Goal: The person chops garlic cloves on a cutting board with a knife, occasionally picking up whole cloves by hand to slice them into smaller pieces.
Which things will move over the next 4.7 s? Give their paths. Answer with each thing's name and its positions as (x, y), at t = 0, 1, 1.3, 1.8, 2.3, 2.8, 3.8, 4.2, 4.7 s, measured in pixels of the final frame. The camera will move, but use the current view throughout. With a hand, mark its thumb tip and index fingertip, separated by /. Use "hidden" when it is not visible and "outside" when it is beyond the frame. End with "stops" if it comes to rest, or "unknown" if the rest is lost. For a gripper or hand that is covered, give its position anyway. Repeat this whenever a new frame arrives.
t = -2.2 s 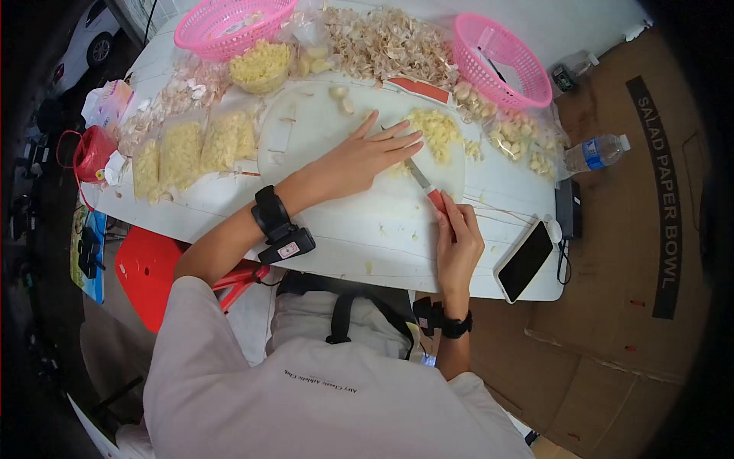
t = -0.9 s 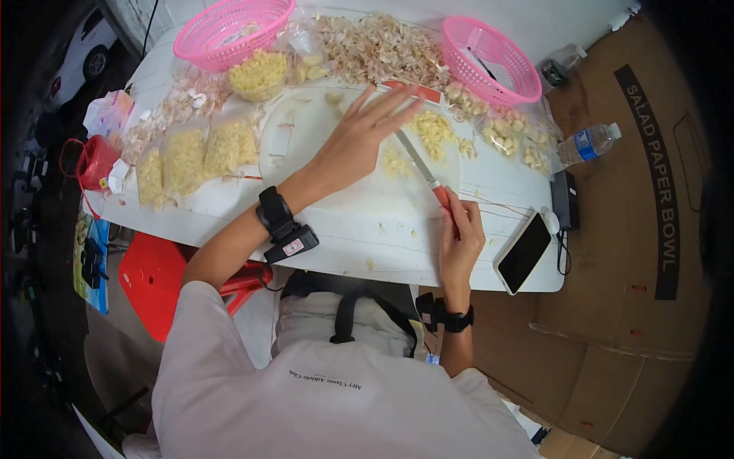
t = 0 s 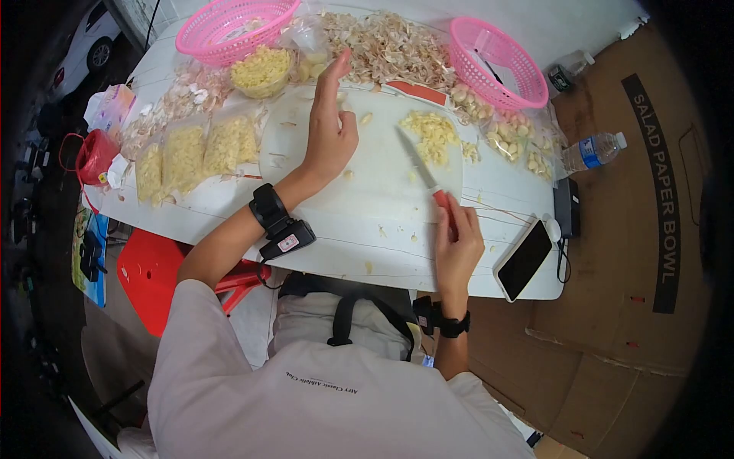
red-handled knife: (430, 181) (443, 180) (428, 190) (450, 183) (446, 186) (441, 185) (442, 185) (450, 182) (447, 178)
left hand: (342, 114)/(346, 52) (350, 119)/(384, 103) (351, 118)/(382, 100) (351, 118)/(381, 94) (354, 121)/(378, 96) (355, 122)/(379, 97) (355, 121)/(380, 98) (355, 121)/(381, 98) (369, 120)/(378, 109)
right hand: (441, 214)/(447, 195) (454, 212)/(465, 196) (445, 218)/(452, 202) (456, 210)/(464, 199) (455, 213)/(464, 202) (450, 216)/(457, 202) (453, 213)/(460, 202) (453, 214)/(457, 203) (455, 214)/(466, 196)

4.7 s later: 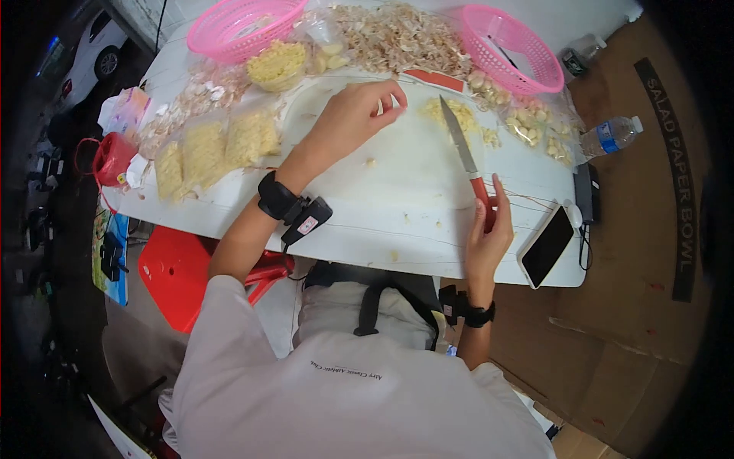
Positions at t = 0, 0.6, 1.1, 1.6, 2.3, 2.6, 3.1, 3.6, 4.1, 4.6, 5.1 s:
red-handled knife: (469, 164) (461, 164) (457, 167) (451, 171) (446, 169) (456, 166) (456, 167) (441, 171) (437, 170) (436, 175) (440, 170)
small peeled garlic piece: (370, 162) hidden hidden (406, 139) (406, 143) (411, 143) (410, 140) (411, 141) (410, 141) (410, 142) (414, 146)
left hand: (389, 109)/(398, 96) (410, 161)/(407, 151) (405, 142)/(397, 137) (402, 137)/(395, 131) (400, 142)/(397, 133) (406, 145)/(404, 136) stops
right hand: (478, 200)/(489, 181) (474, 201)/(481, 179) (472, 200)/(477, 178) (465, 203)/(470, 181) (458, 204)/(461, 182) (468, 200)/(474, 179) (468, 198)/(475, 177) (455, 202)/(458, 179) (453, 203)/(455, 181) (445, 205)/(445, 180) (451, 201)/(454, 178)

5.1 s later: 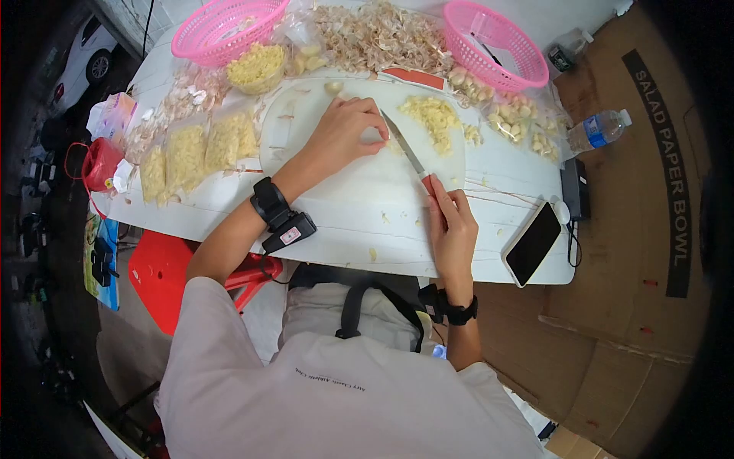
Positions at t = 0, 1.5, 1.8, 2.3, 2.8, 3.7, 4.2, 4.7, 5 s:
red-handled knife: (417, 168) (427, 164) (424, 165) (427, 163) stops
left hand: (380, 146)/(380, 139) (382, 148)/(382, 139) (384, 148)/(388, 138) (380, 146)/(394, 139) (375, 134)/(389, 128) (373, 135)/(391, 126) (373, 136)/(396, 118) stops

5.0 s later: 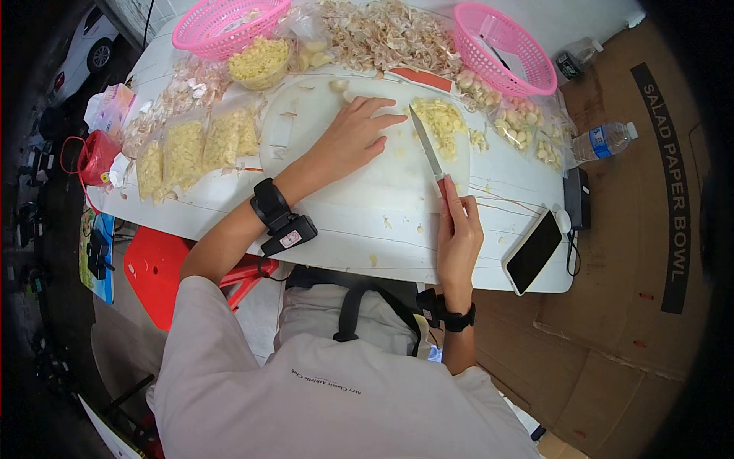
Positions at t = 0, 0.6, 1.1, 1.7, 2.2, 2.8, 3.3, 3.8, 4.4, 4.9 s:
red-handled knife: (436, 168) (433, 170) (434, 169) (428, 171) (429, 172) (429, 179) (445, 204) (469, 166) (460, 165) (449, 166)
right hand: (442, 204)/(446, 175) (440, 207)/(442, 176) (442, 206)/(445, 177) (437, 210)/(437, 178) (445, 207)/(450, 178) (447, 212)/(447, 186) (466, 233)/(477, 199) (482, 197)/(484, 180) (467, 202)/(479, 181) (459, 205)/(475, 180)

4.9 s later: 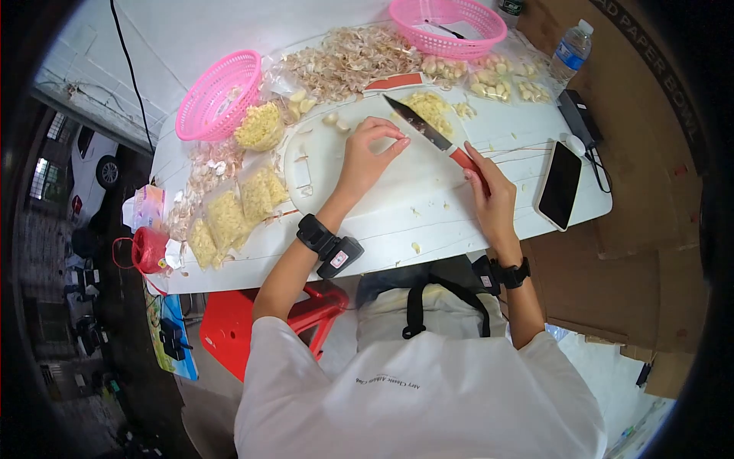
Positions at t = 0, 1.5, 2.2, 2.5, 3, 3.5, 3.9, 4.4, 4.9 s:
red-handled knife: (442, 142) (457, 136) (462, 131) (464, 133) (459, 135) stops
peeled garlic clove sliver: hidden hidden (359, 126) (359, 126) (359, 126) (359, 126) (358, 126) (365, 129) (391, 151)
left hand: (405, 145)/(403, 133) (372, 140)/(379, 111) (346, 131)/(343, 121) (345, 129)/(340, 121) (357, 145)/(349, 143) (357, 132)/(357, 128) (351, 132)/(350, 126) (358, 134)/(353, 128) (375, 153)/(390, 150)
right hand: (465, 171)/(467, 143) (478, 163)/(481, 139) (483, 161)/(482, 138) (484, 161)/(484, 140) (480, 160)/(482, 140) (479, 160)/(481, 140) (478, 161)/(479, 141) stops

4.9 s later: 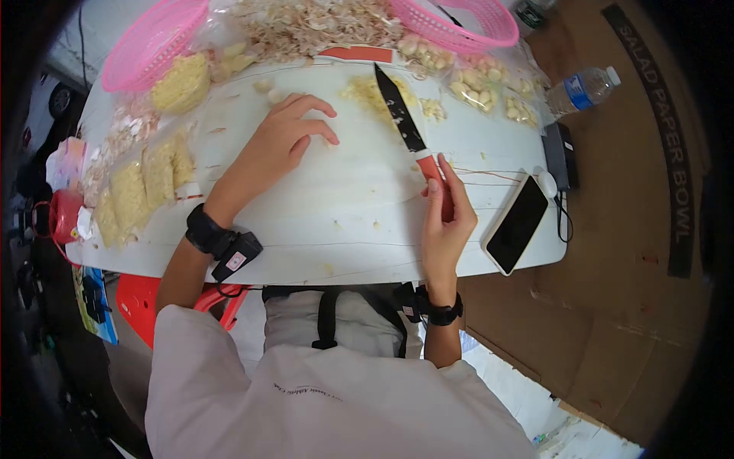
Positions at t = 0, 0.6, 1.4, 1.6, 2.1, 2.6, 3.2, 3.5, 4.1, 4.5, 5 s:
red-handled knife: (415, 142) (409, 142) (397, 148) (391, 153) (364, 170) (362, 175) (368, 170) (364, 173) stops
left hand: (307, 141)/(326, 141) (323, 146)/(321, 135) (319, 142)/(306, 136) (323, 145)/(308, 137) (318, 147)/(307, 138) stops
right hand: (429, 182)/(439, 158) (428, 180)/(435, 157) (418, 186)/(423, 163) (410, 190)/(417, 164) (389, 204)/(389, 177) (382, 207)/(381, 184) (386, 206)/(390, 185) (384, 206)/(386, 185) (379, 207)/(379, 189) (380, 207)/(384, 187) (378, 209)/(377, 191)

